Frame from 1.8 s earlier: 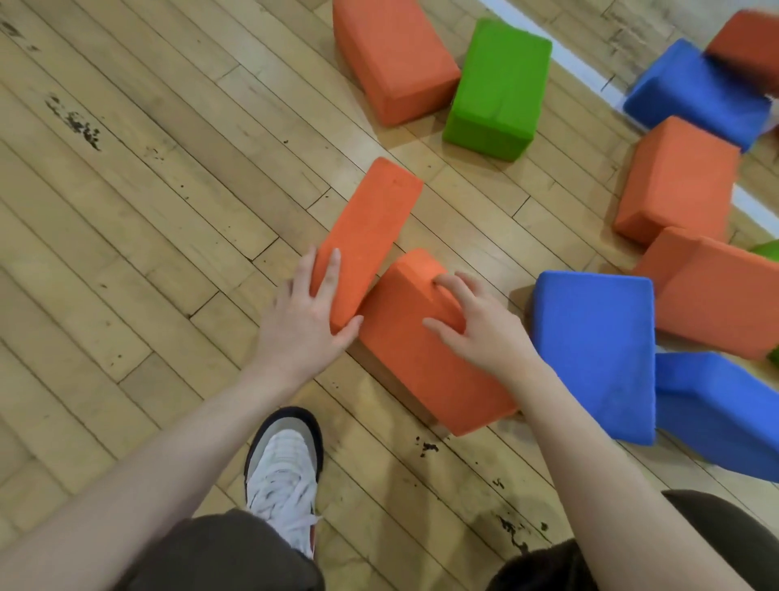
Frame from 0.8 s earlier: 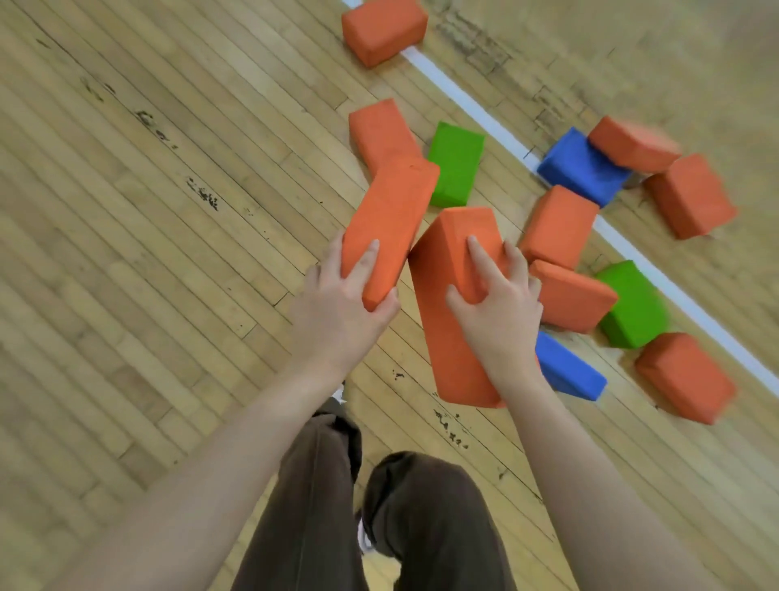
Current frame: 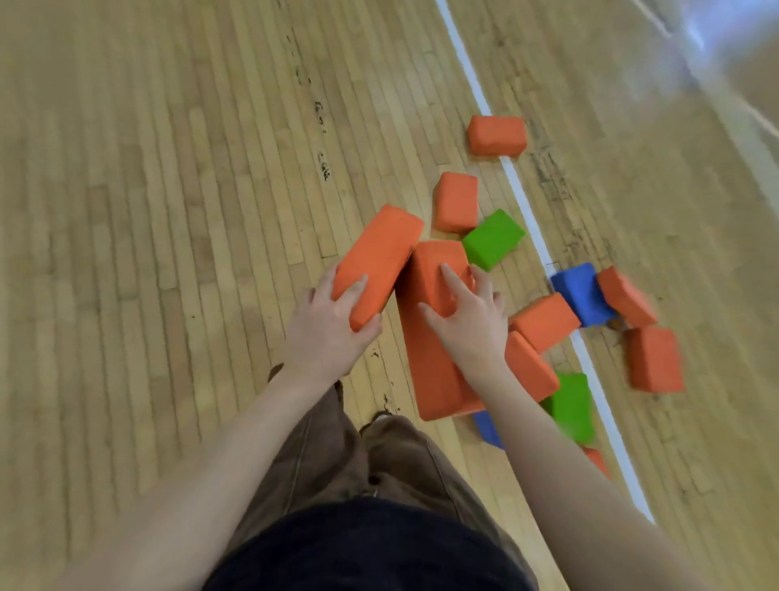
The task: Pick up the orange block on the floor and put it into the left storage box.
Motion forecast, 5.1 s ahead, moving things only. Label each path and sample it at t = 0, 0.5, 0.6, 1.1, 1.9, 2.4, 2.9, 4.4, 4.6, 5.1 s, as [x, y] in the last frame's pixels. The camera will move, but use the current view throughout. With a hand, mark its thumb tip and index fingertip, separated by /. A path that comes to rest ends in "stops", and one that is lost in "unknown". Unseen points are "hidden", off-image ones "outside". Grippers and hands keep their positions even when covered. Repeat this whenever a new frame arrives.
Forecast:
orange foam block: [377, 262] [172, 454] [121, 526] outside outside outside outside outside outside outside
orange foam block: [441, 329] [253, 462] [174, 528] outside outside outside outside outside stops
left hand: [381, 311]/[360, 268] outside outside outside outside unknown
right hand: [423, 302]/[446, 261] [186, 496]/[168, 434] [86, 590]/[56, 524] outside outside unknown

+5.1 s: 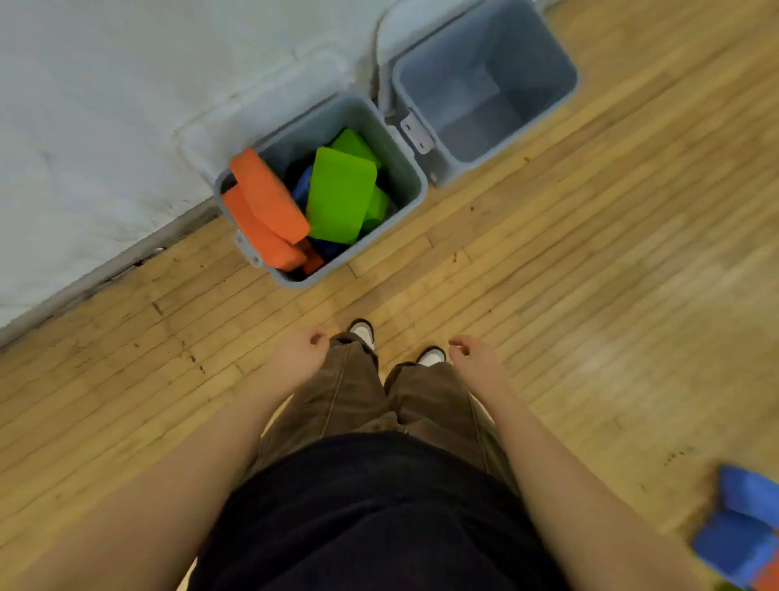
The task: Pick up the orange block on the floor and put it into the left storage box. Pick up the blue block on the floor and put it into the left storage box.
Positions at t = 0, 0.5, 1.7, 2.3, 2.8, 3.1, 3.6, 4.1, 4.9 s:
blue foam block: [750, 494] [750, 494] [750, 494] [750, 494] [750, 494] [747, 507] [740, 498] [773, 505] [776, 523]
blue foam block: [734, 545] [734, 545] [734, 545] [734, 545] [734, 545] [734, 545] [734, 545] [734, 545] [741, 562]
left hand: [325, 333]/[330, 336] [544, 383]/[525, 379] outside outside outside outside outside outside outside
right hand: [455, 345]/[450, 341] [583, 495]/[573, 484] outside outside outside [774, 527]/[769, 538] outside/[777, 527] outside [772, 538]/outside

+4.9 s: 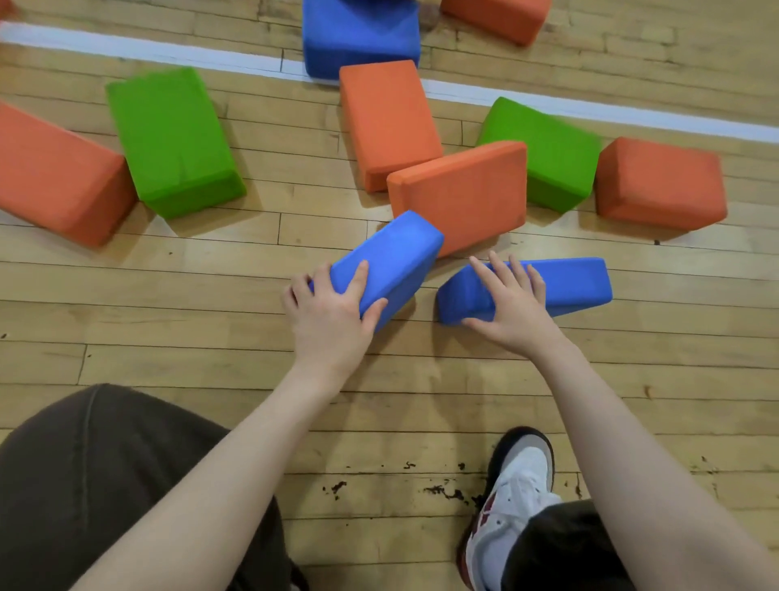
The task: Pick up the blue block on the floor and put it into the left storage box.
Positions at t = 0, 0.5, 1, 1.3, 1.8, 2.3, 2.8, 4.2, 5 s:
blue foam block: [383, 271] [382, 283] [504, 52] hidden hidden hidden hidden hidden hidden
blue foam block: [526, 290] [497, 321] outside hidden hidden hidden hidden hidden hidden
left hand: [379, 307]/[357, 279] [385, 295]/[374, 251] [649, 60]/outside unknown
right hand: [463, 314]/[472, 255] [443, 311]/[450, 271] outside unknown

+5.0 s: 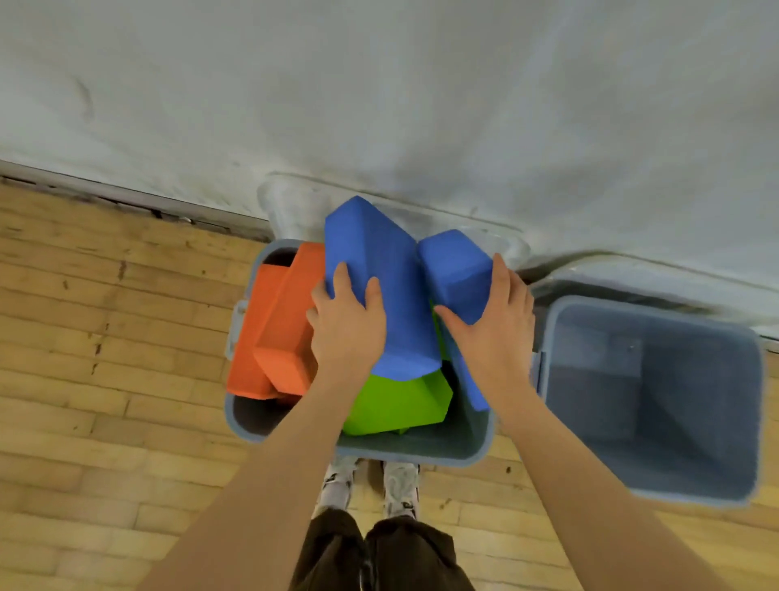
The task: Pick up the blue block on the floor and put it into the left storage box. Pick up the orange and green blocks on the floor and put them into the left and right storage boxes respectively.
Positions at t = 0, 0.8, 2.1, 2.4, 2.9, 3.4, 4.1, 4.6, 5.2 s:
blue foam block: [383, 286] [397, 285] [388, 313] [388, 313] hidden hidden hidden hidden hidden
blue foam block: [465, 305] [466, 303] [474, 329] [474, 329] hidden hidden hidden hidden hidden
left hand: [374, 280]/[340, 257] [424, 320]/[403, 294] outside/[328, 569] outside outside outside outside outside outside
right hand: [440, 306]/[498, 258] [470, 304]/[481, 277] outside outside outside outside outside outside outside

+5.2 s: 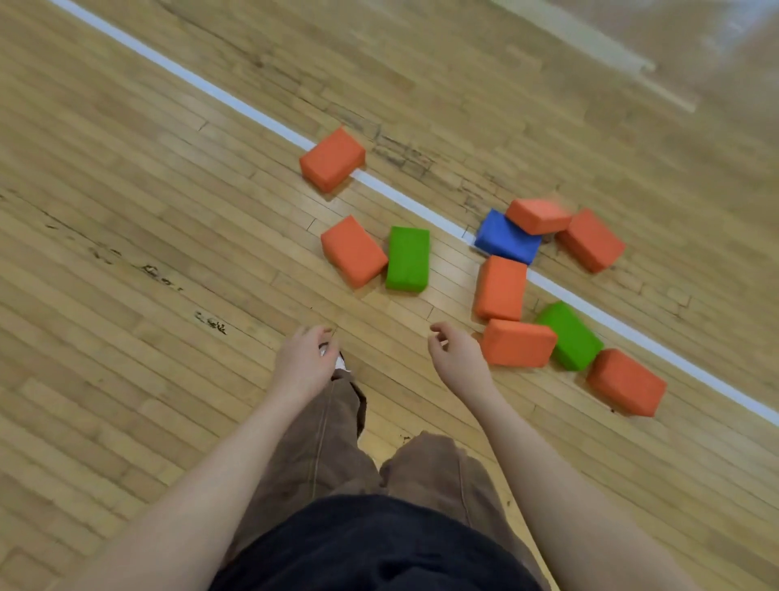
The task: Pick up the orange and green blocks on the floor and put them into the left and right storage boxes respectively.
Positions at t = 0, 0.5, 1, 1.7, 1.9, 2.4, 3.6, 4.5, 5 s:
orange foam block: [354, 251] [354, 251] [353, 252] [345, 252] [344, 250] [352, 237] [380, 238] [440, 171] [463, 190]
green foam block: [409, 258] [409, 258] [409, 258] [409, 258] [409, 258] [409, 258] [429, 246] [512, 186] [522, 258]
left hand: [333, 335]/[331, 326] [350, 214]/[344, 199] [363, 248]/[358, 233] [350, 246]/[349, 225] [350, 244]/[350, 223] [360, 240]/[353, 225] [391, 238]/[385, 220] [474, 142]/[459, 111] [486, 167]/[500, 137]
right hand: [433, 335]/[430, 326] [383, 219]/[388, 215] [373, 253]/[383, 244] [357, 261]/[367, 243] [359, 255]/[361, 237] [380, 244]/[388, 229] [413, 253]/[426, 234] [497, 181]/[526, 151] [510, 230]/[558, 226]

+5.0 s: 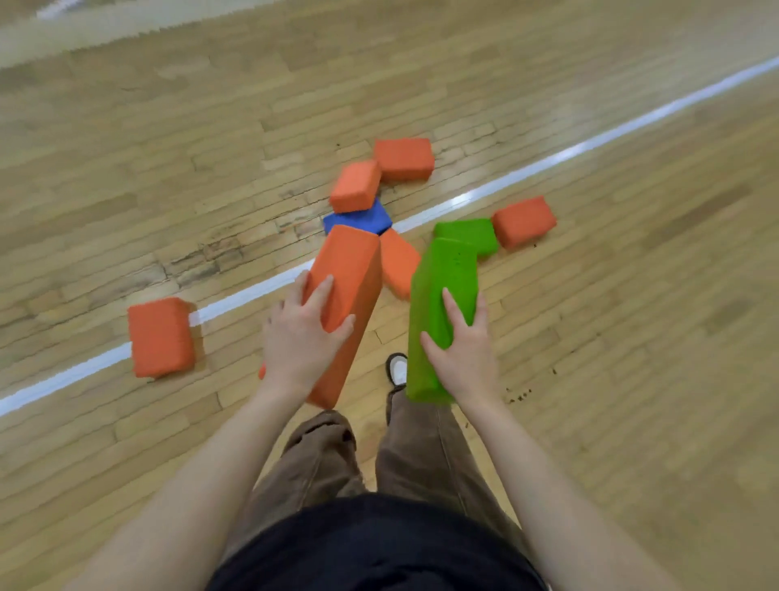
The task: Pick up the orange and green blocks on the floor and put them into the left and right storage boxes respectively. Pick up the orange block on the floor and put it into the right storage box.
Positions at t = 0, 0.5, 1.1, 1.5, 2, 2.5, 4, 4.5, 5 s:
orange foam block: [335, 311] [457, 408] outside [589, 573] outside outside outside stops
green foam block: [441, 317] outside outside outside outside outside outside outside hidden
left hand: [353, 315]/[329, 273] [529, 541]/[558, 493] outside outside outside outside outside outside outside
right hand: [423, 331]/[447, 286] outside outside outside outside outside outside outside outside

